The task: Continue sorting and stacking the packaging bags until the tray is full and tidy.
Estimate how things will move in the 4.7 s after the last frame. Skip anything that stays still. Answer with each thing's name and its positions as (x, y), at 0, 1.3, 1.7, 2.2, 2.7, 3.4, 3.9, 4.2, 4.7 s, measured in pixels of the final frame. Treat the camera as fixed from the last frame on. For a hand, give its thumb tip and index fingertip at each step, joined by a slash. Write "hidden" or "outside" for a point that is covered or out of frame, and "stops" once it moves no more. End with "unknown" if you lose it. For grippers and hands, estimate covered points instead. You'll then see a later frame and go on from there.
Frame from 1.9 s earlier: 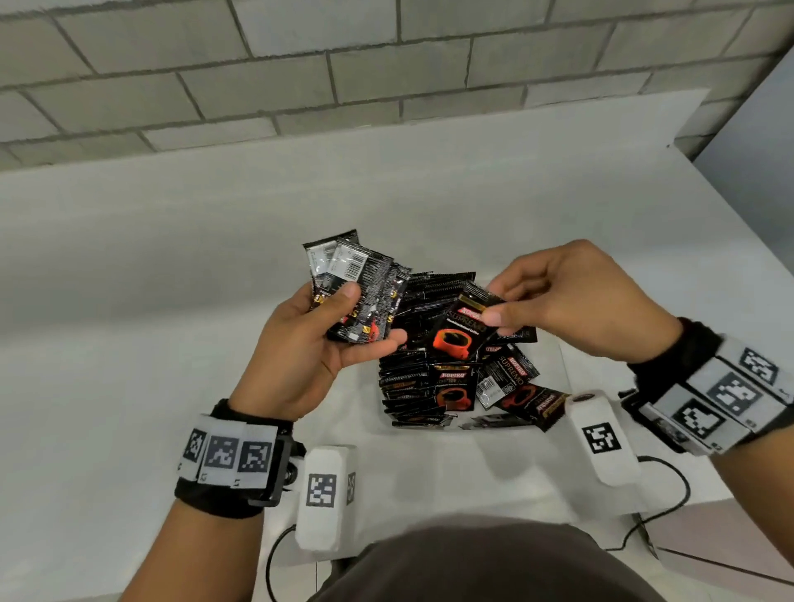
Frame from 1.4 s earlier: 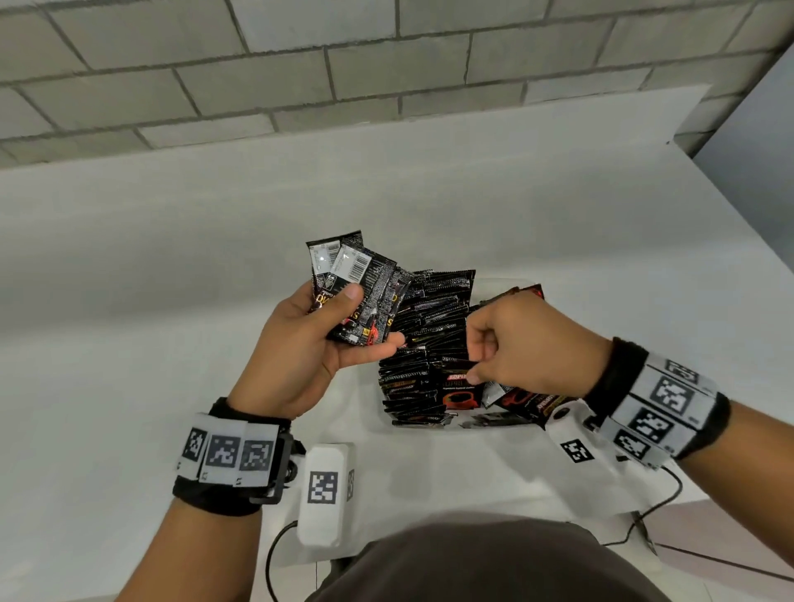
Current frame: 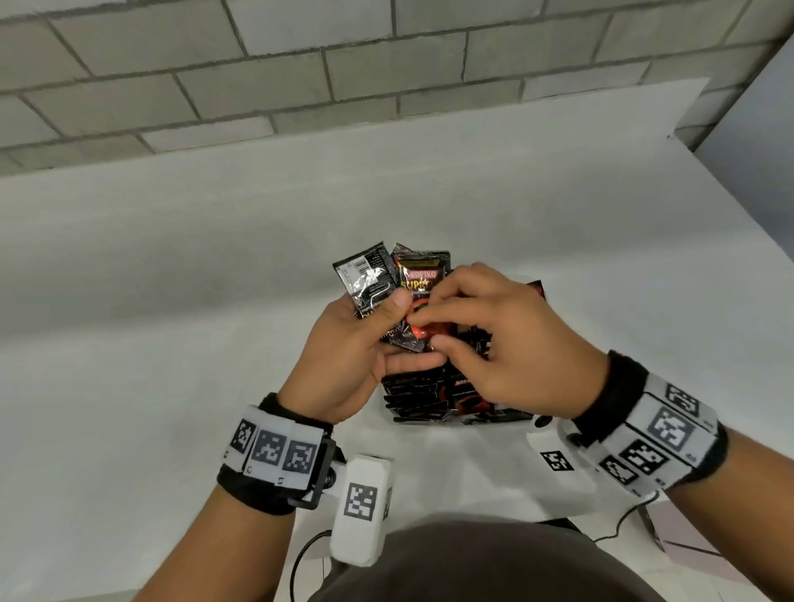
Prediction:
bunch of black coffee sachets: (387, 295) (360, 297) (366, 297) (409, 315) (390, 304) (358, 293) (359, 297) (361, 299) (369, 304)
black and red coffee sachet: (424, 285) (466, 389) (457, 388) hidden hidden hidden hidden hidden hidden
black and red coffee sachet: hidden (377, 269) (383, 271) (436, 287) (478, 301) (498, 312) (478, 366) (467, 381) (462, 393)
left hand: (404, 295)/(421, 280) (367, 299)/(378, 280) (374, 300)/(385, 284) (421, 325)/(427, 299) (402, 310)/(410, 293) (363, 298)/(370, 283) (363, 301)/(371, 285) (367, 304)/(374, 286) (375, 311)/(380, 290)
right hand: (437, 335)/(415, 320) (479, 376)/(478, 354) (455, 383)/(478, 353) (445, 296)/(444, 271) (484, 305)/(488, 261) (503, 335)/(511, 312) (494, 352)/(497, 361) (478, 382)/(487, 370) (467, 391)/(486, 367)

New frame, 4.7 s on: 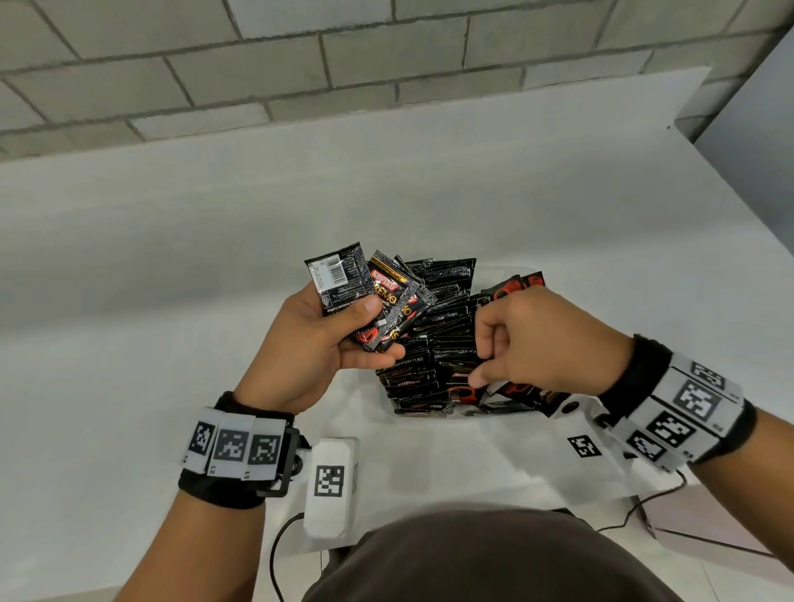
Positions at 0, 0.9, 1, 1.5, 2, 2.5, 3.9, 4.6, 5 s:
bunch of black coffee sachets: (370, 295) (395, 302) (401, 303) (400, 294) (380, 287) (371, 291) (388, 303) (363, 284) (399, 366)
black and red coffee sachet: hidden hidden hidden (448, 312) (473, 298) (505, 280) hidden hidden hidden
black and red coffee sachet: hidden hidden hidden hidden (417, 297) (406, 300) (418, 318) (467, 287) (478, 275)
black and red coffee sachet: hidden hidden hidden hidden hidden hidden hidden (391, 285) (426, 388)
left hand: (376, 302)/(380, 281) (403, 311)/(412, 290) (411, 312)/(422, 291) (406, 299)/(418, 282) (385, 297)/(391, 279) (374, 301)/(380, 283) (394, 312)/(397, 287) (363, 294)/(360, 278) (390, 360)/(394, 333)
right hand: (469, 383)/(488, 359) (446, 293)/(452, 292) (446, 302)/(453, 293) (474, 304)/(457, 285) (481, 282)/(501, 281) (509, 263)/(501, 247) (441, 335)/(459, 312) (490, 267)/(494, 268) (522, 255)/(506, 267)

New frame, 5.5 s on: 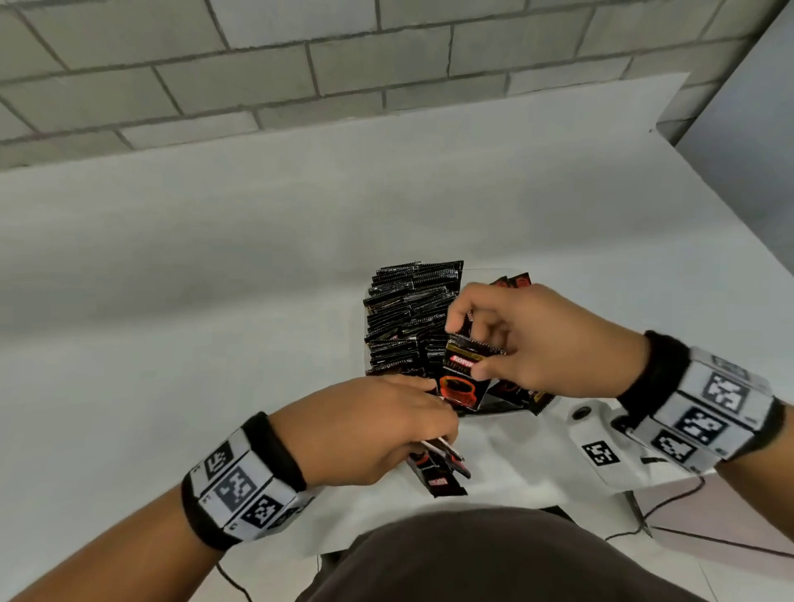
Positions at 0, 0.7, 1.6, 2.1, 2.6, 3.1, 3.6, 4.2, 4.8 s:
bunch of black coffee sachets: (438, 465) (439, 468) (442, 460) (406, 358) (365, 298) (348, 314) (360, 310) (397, 318) (409, 288)
black and red coffee sachet: (465, 371) (452, 385) (456, 391) hidden hidden hidden hidden hidden hidden
black and red coffee sachet: hidden hidden hidden (429, 375) (443, 301) (467, 375) (455, 397) hidden hidden
black and red coffee sachet: hidden hidden hidden hidden (346, 286) (337, 307) (359, 302) (472, 255) (466, 312)
left hand: (418, 435)/(437, 440) (415, 443)/(436, 443) (412, 440)/(439, 437) (398, 362)/(401, 328) (376, 313)/(375, 287) (355, 329)/(358, 301) (353, 338)/(374, 303) (391, 328)/(391, 306) (407, 307)/(409, 278)
right hand: (472, 378)/(451, 331) (456, 409)/(461, 353) (471, 406)/(467, 334) (487, 364)/(475, 319) (467, 294)/(467, 288) (477, 370)/(489, 365) (465, 407)/(487, 375) (483, 270)/(488, 248) (457, 326)/(438, 273)

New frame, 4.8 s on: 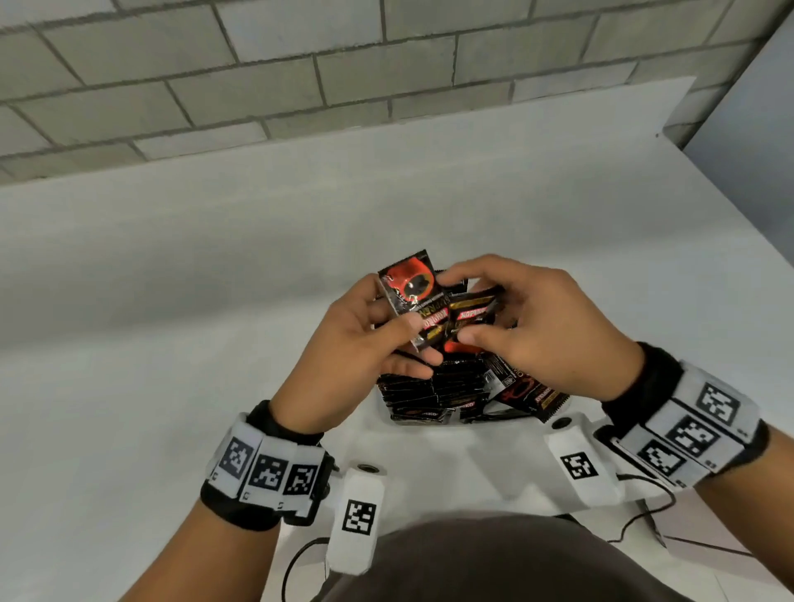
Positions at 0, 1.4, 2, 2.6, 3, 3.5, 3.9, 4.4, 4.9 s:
bunch of black coffee sachets: (416, 295) (433, 360) (483, 398) hidden hidden hidden hidden hidden hidden
black and red coffee sachet: hidden hidden hidden hidden (508, 365) (523, 363) (546, 349) (464, 401) (461, 408)
left hand: (414, 314)/(415, 285) (418, 342)/(402, 320) (448, 452)/(449, 383) (473, 430)/(478, 414) (456, 412)/(468, 400) (452, 401)/(458, 397) (426, 392)/(467, 391) (421, 390)/(462, 382) (451, 409)/(454, 393)
right hand: (464, 333)/(445, 281) (499, 350)/(480, 326) (504, 386)/(504, 379) (493, 429)/(496, 395) (497, 432)/(488, 418) (514, 376)/(504, 357) (535, 334)/(523, 324) (486, 398)/(499, 385) (481, 411)/(494, 373)

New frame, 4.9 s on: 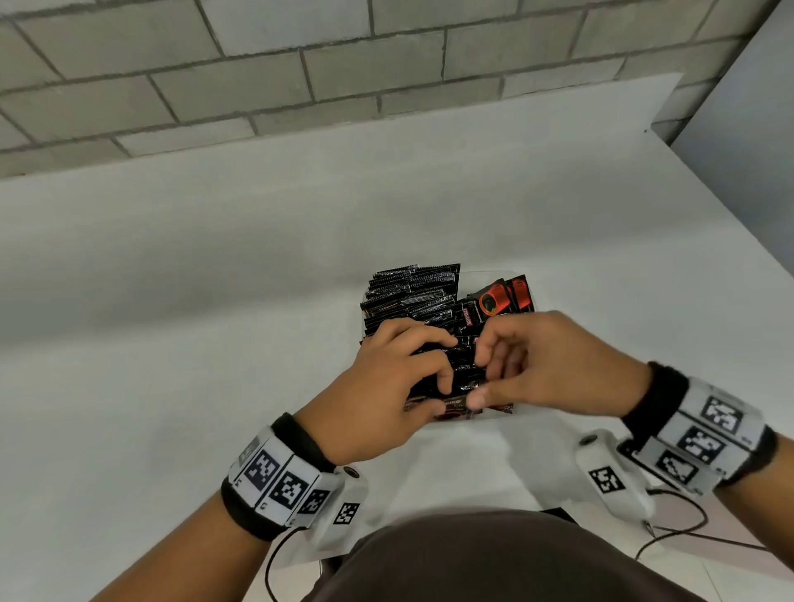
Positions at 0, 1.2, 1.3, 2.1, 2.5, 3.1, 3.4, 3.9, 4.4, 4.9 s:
black and red coffee sachet: hidden (473, 390) (458, 401) (453, 405) (453, 405) (453, 405) (453, 405) hidden hidden hidden
black and red coffee sachet: hidden hidden hidden hidden hidden (499, 340) (517, 308) (424, 398) hidden hidden
black and red coffee sachet: hidden hidden hidden hidden hidden hidden hidden (492, 312) (492, 312) (476, 329)
left hand: (442, 406)/(444, 390) (400, 397)/(450, 385) (407, 400)/(452, 385) (438, 387)/(456, 392) (430, 386)/(459, 389) (409, 381)/(458, 386) (413, 381)/(458, 386) (404, 381)/(448, 380) (417, 394)/(441, 393) (433, 395)/(452, 376)
right hand: (471, 408)/(484, 370) (490, 396)/(493, 375) (476, 414)/(487, 391) (527, 357)/(530, 336) (517, 397)/(518, 350) (520, 338)/(522, 340) (546, 301)/(538, 295) (449, 399)/(436, 386) (451, 388)/(431, 386) (485, 323)/(486, 314)

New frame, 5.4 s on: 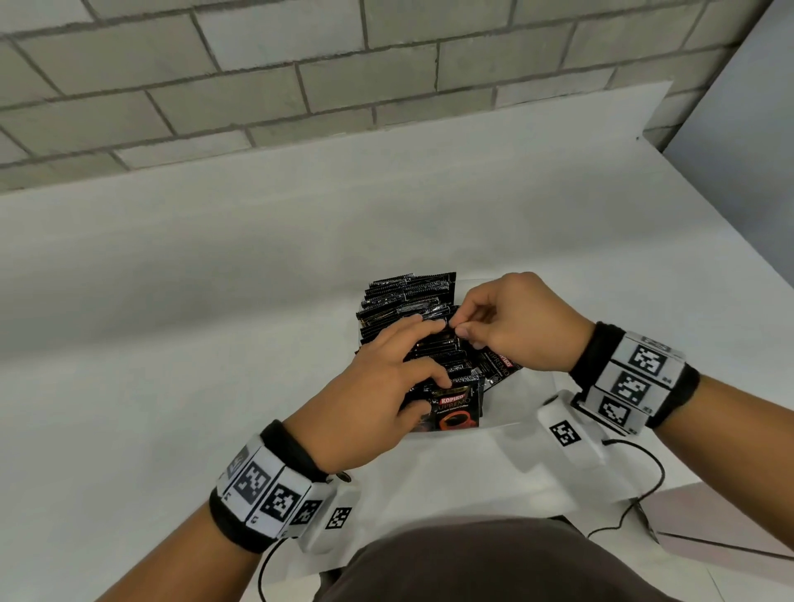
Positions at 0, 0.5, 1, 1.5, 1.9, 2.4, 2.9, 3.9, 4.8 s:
stack of black and red coffee sachets: hidden (486, 343) (481, 355) (484, 351) (483, 318) (515, 275) (447, 260) (331, 334) (349, 308)
left hand: (428, 404)/(449, 385) (433, 398)/(453, 380) (433, 396)/(454, 380) (431, 395)/(453, 378) (431, 399)/(453, 381) (439, 426)/(447, 370) (443, 280)/(437, 281) (320, 341)/(330, 315) (335, 313)/(350, 289)
right hand: (460, 331)/(455, 329) (486, 314)/(467, 312) (475, 369)/(473, 314) (490, 380)/(481, 324) (494, 327)/(487, 297) (504, 311)/(515, 272) (428, 327)/(464, 258) (501, 416)/(495, 390) (468, 304)/(487, 312)

